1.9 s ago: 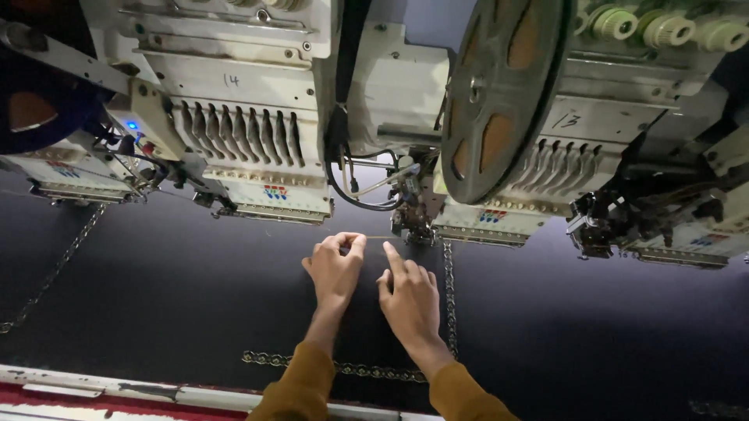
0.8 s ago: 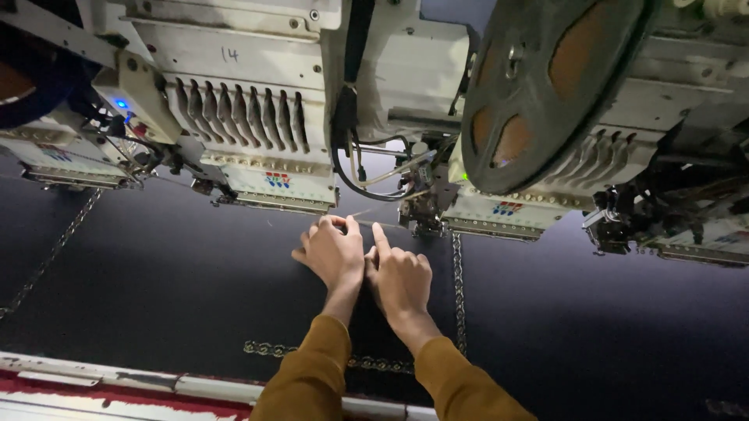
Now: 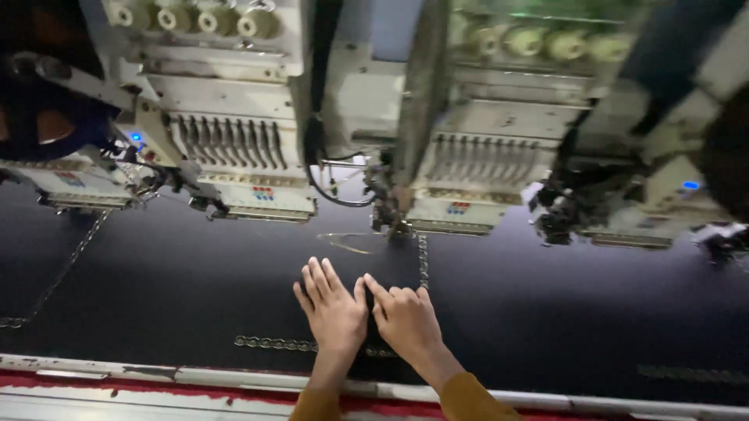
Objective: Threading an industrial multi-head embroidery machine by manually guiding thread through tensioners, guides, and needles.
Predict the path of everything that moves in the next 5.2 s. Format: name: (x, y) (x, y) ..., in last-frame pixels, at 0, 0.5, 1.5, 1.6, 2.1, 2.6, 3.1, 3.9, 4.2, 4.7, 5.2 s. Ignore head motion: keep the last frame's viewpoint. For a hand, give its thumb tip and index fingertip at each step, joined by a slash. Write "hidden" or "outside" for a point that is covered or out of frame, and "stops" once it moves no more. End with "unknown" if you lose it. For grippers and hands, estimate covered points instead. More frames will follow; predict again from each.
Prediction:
gold sequin strip: hidden hidden hidden hidden outside (728, 213) (686, 247) (610, 271) (597, 272) (580, 281) (550, 275)
left hand: (360, 281)/(322, 262) (406, 315)/(362, 283) (527, 315)/(505, 282) (559, 291)/(559, 269) outside (743, 234)/(736, 227) (683, 271)/(681, 260) (628, 301)/(625, 288) (594, 308)/(599, 294) (579, 306)/(577, 300) (546, 290)/(541, 285)
right hand: (379, 304)/(366, 275) (425, 319)/(414, 298) (551, 314)/(544, 297) (598, 299)/(595, 291) outside outside (716, 254)/(710, 237) (631, 314)/(607, 276) (601, 320)/(583, 282) (582, 336)/(554, 304) (543, 323)/(530, 282)

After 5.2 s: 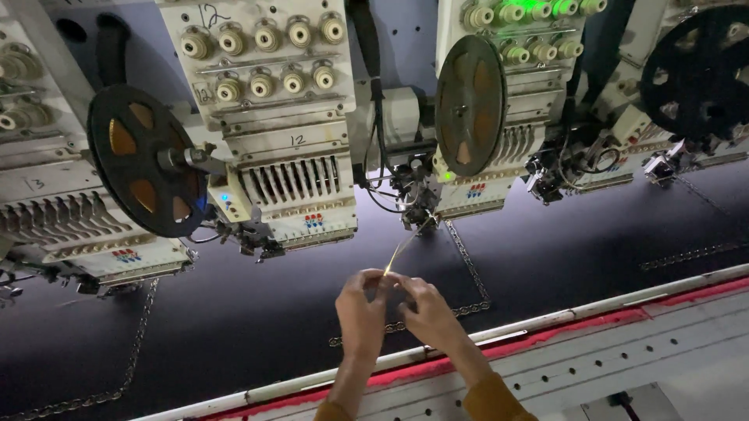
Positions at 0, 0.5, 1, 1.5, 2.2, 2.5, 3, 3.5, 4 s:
gold sequin strip: (391, 264) (379, 260) (368, 264) (375, 255) (372, 253) (372, 252) (375, 249) (376, 246) (400, 274)
left hand: (388, 278)/(386, 275) (360, 276)/(357, 277) (338, 274)/(335, 277) (326, 272)/(327, 284) (323, 269)/(333, 287) (321, 269)/(326, 283) (323, 266)/(323, 288) (322, 263)/(319, 278) (345, 302)/(331, 293)
right hand: (402, 306)/(387, 274) (371, 299)/(366, 260) (350, 299)/(352, 261) (353, 300)/(355, 253) (345, 301)/(354, 256) (343, 298)/(355, 256) (357, 294)/(365, 254) (366, 281)/(377, 251) (394, 303)/(387, 303)

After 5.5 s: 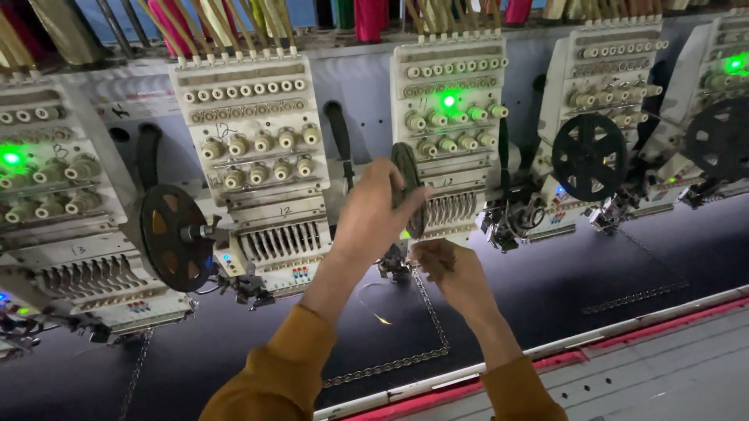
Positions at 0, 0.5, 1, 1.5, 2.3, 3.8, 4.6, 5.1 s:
gold sequin strip: (372, 309) (386, 292) (394, 292) (399, 292) hidden hidden hidden hidden
dark reel of gold sequins: (408, 189) (409, 187) outside stops
left hand: (427, 192)/(398, 186) (437, 223)/(403, 206) (379, 331)/(366, 340) (356, 287)/(357, 302) outside unknown
right hand: (415, 252)/(414, 249) (414, 256)/(409, 250) (430, 304)/(420, 291) (375, 315)/(383, 288) outside unknown

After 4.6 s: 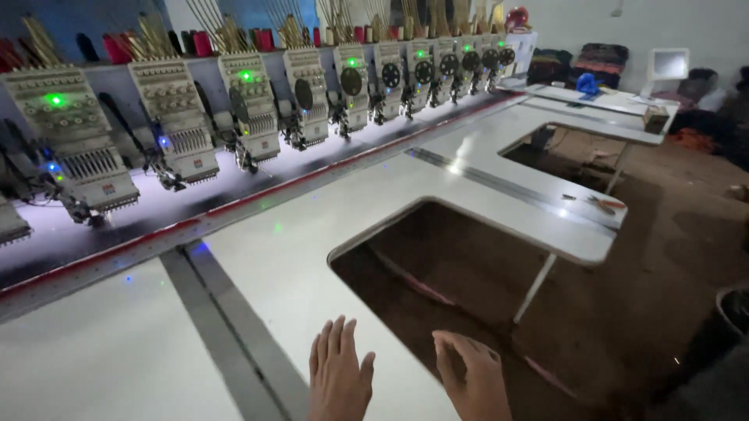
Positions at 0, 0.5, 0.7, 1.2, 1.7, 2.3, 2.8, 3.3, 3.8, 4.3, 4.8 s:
thin gold strand: hidden hidden hidden hidden hidden hidden hidden hidden hidden (126, 180) (131, 208)
left hand: (369, 351)/(351, 321) (404, 338)/(385, 309) (413, 313)/(392, 294) (435, 291)/(413, 275) (434, 241)/(413, 229) (380, 202)/(362, 197) (302, 195)/(287, 191) (197, 182)/(187, 176) (125, 167)/(125, 166) (120, 161)/(123, 160) (105, 181)/(107, 181)
right hand: (437, 347)/(431, 332) (452, 315)/(449, 296) (455, 301)/(451, 282) (467, 282)/(459, 269) (454, 239)/(448, 228) (396, 197)/(389, 190) (320, 190)/(313, 182) (230, 175)/(222, 169) (161, 147)/(158, 149) (103, 132)/(105, 128) (110, 166)/(115, 160)

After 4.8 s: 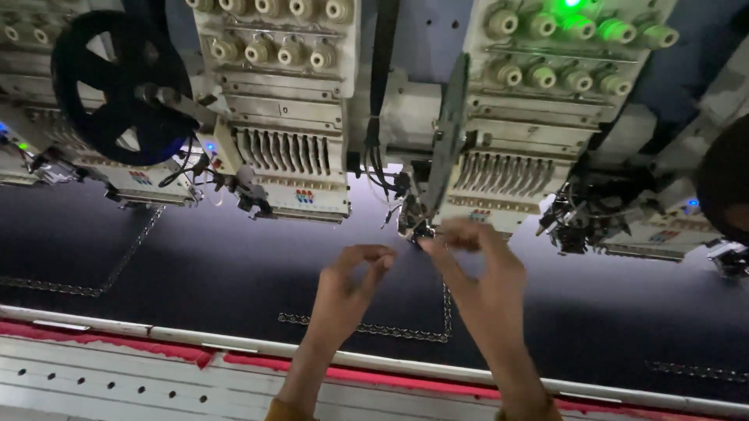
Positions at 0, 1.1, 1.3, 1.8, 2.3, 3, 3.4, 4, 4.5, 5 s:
thin gold strand: (400, 248) (370, 236) (371, 234) (369, 235) (371, 232) (364, 242) (364, 242) (364, 242) hidden hidden
left hand: (386, 256)/(392, 251) (345, 231)/(344, 236) (345, 229)/(339, 235) (346, 229)/(337, 234) (353, 230)/(338, 234) (416, 310)/(380, 284) (491, 327)/(453, 303) (635, 385)/(601, 356) outside unknown
right hand: (421, 244)/(441, 226) (392, 255)/(390, 232) (391, 255)/(390, 232) (387, 254)/(385, 231) (389, 253)/(387, 228) (452, 317)/(446, 311) (584, 344)/(576, 342) outside outside unknown

